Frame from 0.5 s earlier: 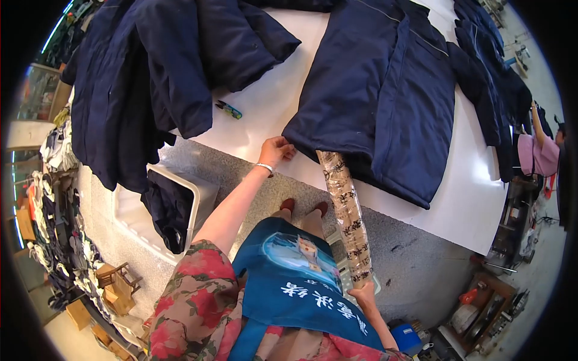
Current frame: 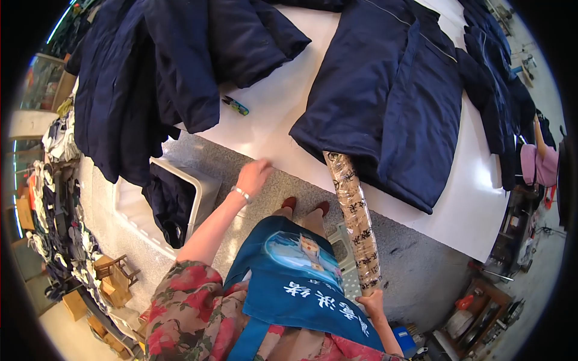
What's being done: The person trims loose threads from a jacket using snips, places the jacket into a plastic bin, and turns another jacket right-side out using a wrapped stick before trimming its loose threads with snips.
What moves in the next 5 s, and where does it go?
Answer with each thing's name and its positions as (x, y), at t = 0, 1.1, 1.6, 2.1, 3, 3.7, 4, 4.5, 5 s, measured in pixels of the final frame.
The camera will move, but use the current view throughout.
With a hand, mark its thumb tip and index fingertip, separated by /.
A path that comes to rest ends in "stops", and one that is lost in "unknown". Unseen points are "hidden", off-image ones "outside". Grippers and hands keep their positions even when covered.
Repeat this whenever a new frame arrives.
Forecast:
tape-wrapped wooden stick: (352, 209) (343, 221) (396, 134) (391, 130) stops
green thread snips: (237, 106) (237, 106) (237, 106) (237, 106) (296, 175) (297, 160) (297, 160) (308, 165) (304, 161)
left hand: (271, 172)/(270, 168) (276, 145)/(278, 136) (275, 145)/(274, 148) (275, 147)/(275, 148) (274, 150)/(275, 151) (275, 152)/(275, 154) (276, 156)/(276, 157) (284, 159)/(282, 157) (283, 158)/(285, 161)
right hand: (357, 299)/(362, 297) (374, 307)/(381, 302) (392, 223)/(394, 222) (256, 145)/(260, 132) (286, 179)/(283, 173) (285, 152)/(285, 160) (285, 156)/(285, 164) (298, 164)/(302, 171) (294, 158)/(299, 167)

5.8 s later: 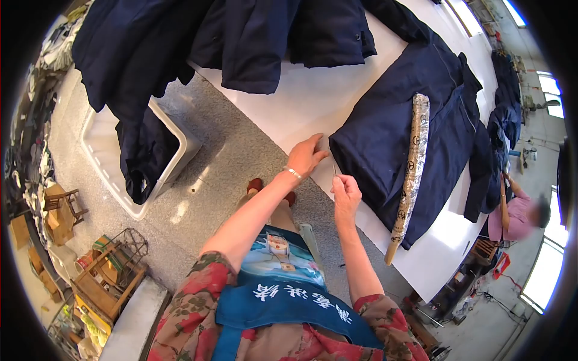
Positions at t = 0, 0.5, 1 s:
green thread snips: (336, 178) (335, 175) (329, 125)
left hand: (324, 153)/(321, 150) (302, 208)/(304, 207) (360, 159)/(362, 155)
right hand: (335, 179)/(334, 180) (328, 176)/(333, 172) (320, 147)/(328, 139)

